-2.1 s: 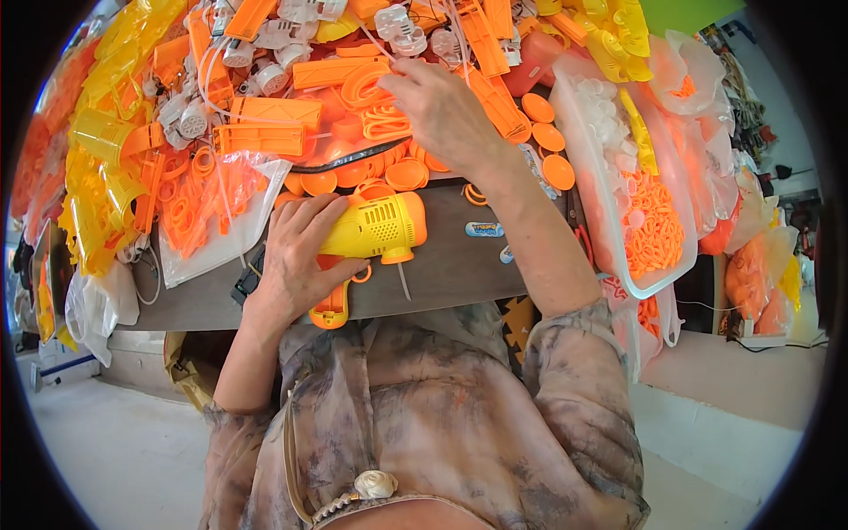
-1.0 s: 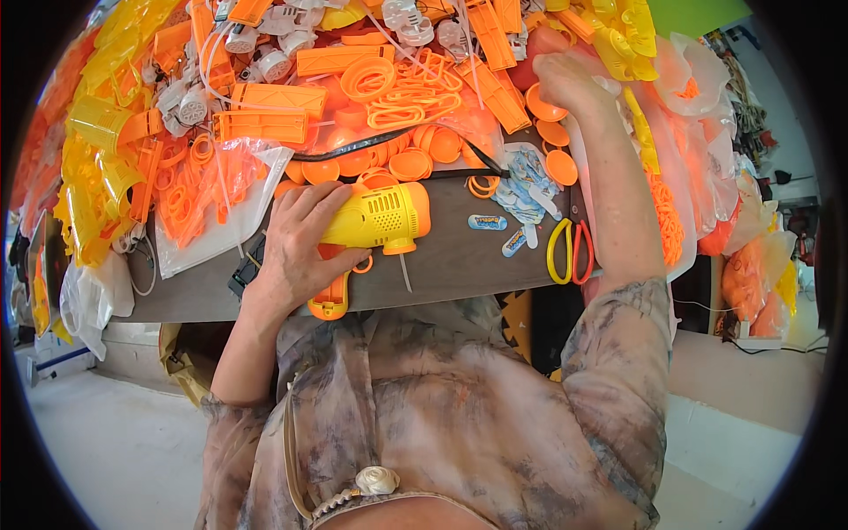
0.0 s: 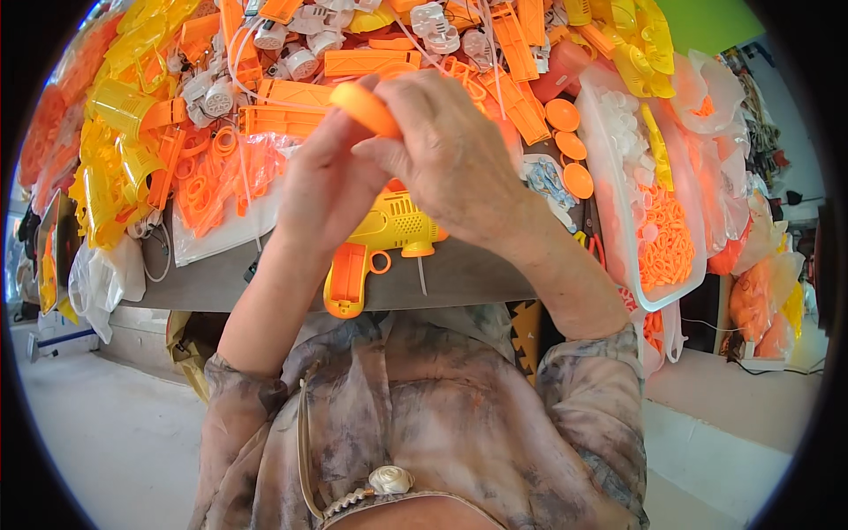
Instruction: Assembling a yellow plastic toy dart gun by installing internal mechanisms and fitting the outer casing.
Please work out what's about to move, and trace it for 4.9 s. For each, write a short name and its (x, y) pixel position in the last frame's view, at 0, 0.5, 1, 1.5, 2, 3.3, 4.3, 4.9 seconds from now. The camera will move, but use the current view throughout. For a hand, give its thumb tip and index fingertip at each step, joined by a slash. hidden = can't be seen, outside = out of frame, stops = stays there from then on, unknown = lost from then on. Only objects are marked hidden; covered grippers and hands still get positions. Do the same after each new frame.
wide orange ring: (366, 109) (334, 115) (343, 81) stops
round orange cap: hidden (316, 142) (313, 153) (321, 166) (322, 177) (351, 176) (229, 132) (164, 237)
round orange cap: (563, 115) (563, 115) (563, 115) hidden hidden (571, 145) (248, 158) (173, 235)
round orange cap: (571, 146) (571, 146) (571, 146) (571, 146) (571, 146) (582, 171) (247, 175) (184, 231)
round orange cap: (578, 180) (578, 180) (578, 180) (578, 180) (578, 180) hidden (572, 184) (518, 184)
left hand: (332, 108)/(381, 84) (279, 114)/(321, 105) (281, 125)/(316, 131) (308, 144)/(323, 143) (320, 158)/(329, 153) (343, 151)/(362, 133) (222, 150)/(258, 133) (167, 225)/(170, 222)
right hand: (375, 150)/(386, 98) (332, 153)/(357, 125) (549, 77)/(552, 75) (547, 103)/(546, 102) (552, 110)/(554, 110) (585, 153)/(589, 137) (575, 160)/(567, 151) (581, 167)/(584, 161)

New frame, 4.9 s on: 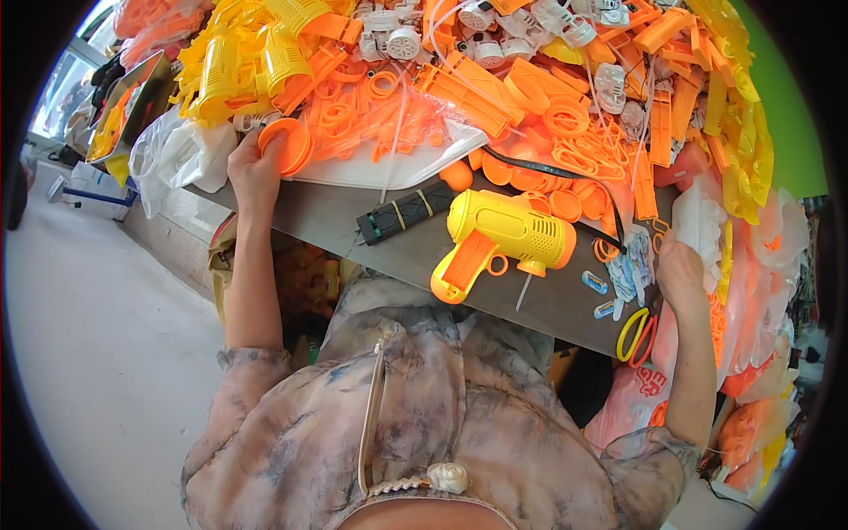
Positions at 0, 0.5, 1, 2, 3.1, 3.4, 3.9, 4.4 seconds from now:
yellow toy gun: (504, 232) (504, 232) (504, 232) (511, 261) (469, 382) (506, 253) (510, 254) (504, 262)
round orange cap: (631, 249) (591, 227) (464, 265) (454, 230) (402, 370) (443, 238) (446, 236) hidden
left hand: (280, 133)/(282, 133) (266, 138)/(249, 124) (455, 297)/(480, 216) (464, 264)/(465, 190) (480, 316)/(515, 309) (461, 145)/(515, 199) (488, 249)/(494, 220) (486, 283)/(483, 224)
right hand: (665, 253)/(669, 250) (610, 253)/(606, 237) (463, 303)/(466, 279) (569, 286)/(581, 251) (518, 428)/(528, 400) (608, 254)/(590, 222) (565, 251)/(563, 233) (582, 247)/(583, 241)

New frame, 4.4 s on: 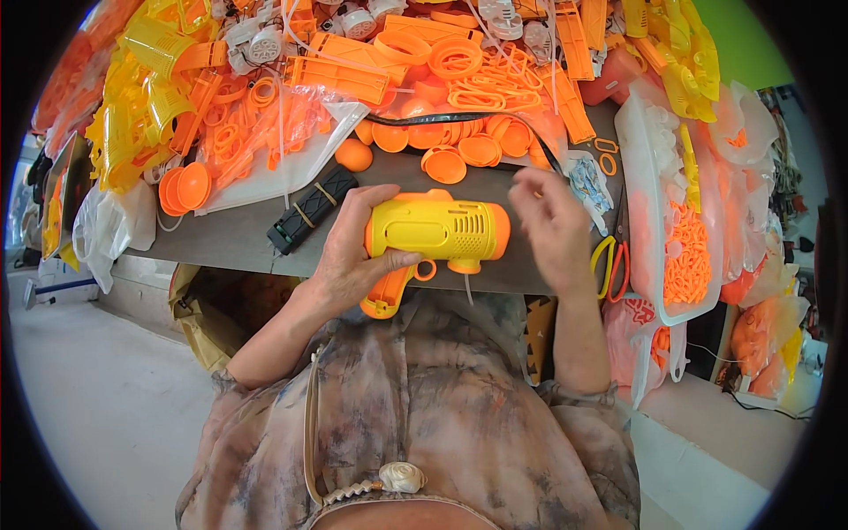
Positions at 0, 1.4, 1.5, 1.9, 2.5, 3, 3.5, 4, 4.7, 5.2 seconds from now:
yellow toy gun: (427, 232) (412, 222) (407, 224) (403, 216) (421, 216) (445, 217) stops
blue oval sticker: (544, 225) (544, 225) (544, 225) (544, 225) (544, 225) (534, 223) (536, 202) (536, 210) (490, 221) (477, 230)
left hand: (417, 259)/(396, 197) (419, 241)/(398, 184) (420, 242)/(400, 186) (419, 235)/(402, 182) (401, 216)/(402, 186) (375, 223)/(359, 169) (405, 244)/(398, 196) (412, 242)/(407, 201) (472, 224)/(466, 238) (413, 245)/(411, 233)
right hand: (511, 192)/(514, 185) (444, 211)/(433, 197) (437, 220)/(424, 206) (427, 228)/(422, 210) (460, 212)/(451, 193) (540, 230)/(543, 214) (544, 217)/(540, 199) (537, 208)/(534, 194) (513, 218)/(522, 196) (500, 243)/(512, 227)

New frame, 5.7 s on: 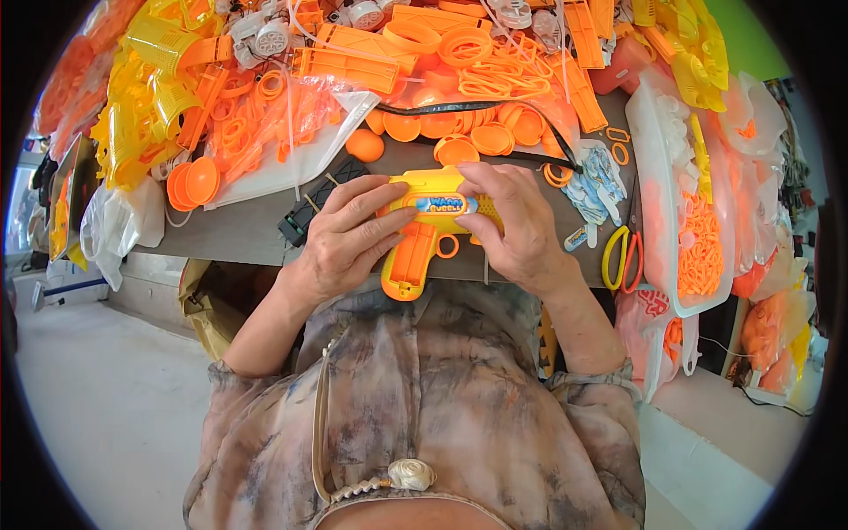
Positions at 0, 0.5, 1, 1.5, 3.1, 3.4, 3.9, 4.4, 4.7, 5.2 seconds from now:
yellow toy gun: (435, 207) (431, 205) (437, 209) (437, 201) (458, 207) (455, 210) (445, 207) (448, 211) (442, 207) (445, 202)
orange oval trim loop: hidden hidden hidden hidden hidden (508, 76) (472, 196) (474, 201) (450, 204) (451, 198)
blue oval sticker: (445, 205) (435, 205) (433, 207) (430, 195) hidden hidden hidden hidden hidden hidden
left hand: (398, 237)/(410, 210) (400, 236)/(421, 207) (398, 240)/(420, 212) (400, 222)/(406, 188) (420, 238)/(433, 207) (423, 240)/(434, 193) (419, 236)/(418, 185) (420, 242)/(443, 207) (410, 236)/(423, 180) (409, 231)/(418, 170)
right hand: (466, 217)/(462, 167) (449, 222)/(454, 170) (461, 248)/(458, 199) (470, 231)/(493, 178) (540, 93)/(543, 83) (525, 85)/(538, 82) (494, 211)/(485, 181) (481, 215)/(468, 195) (583, 224)/(581, 206) (578, 245)/(577, 232)

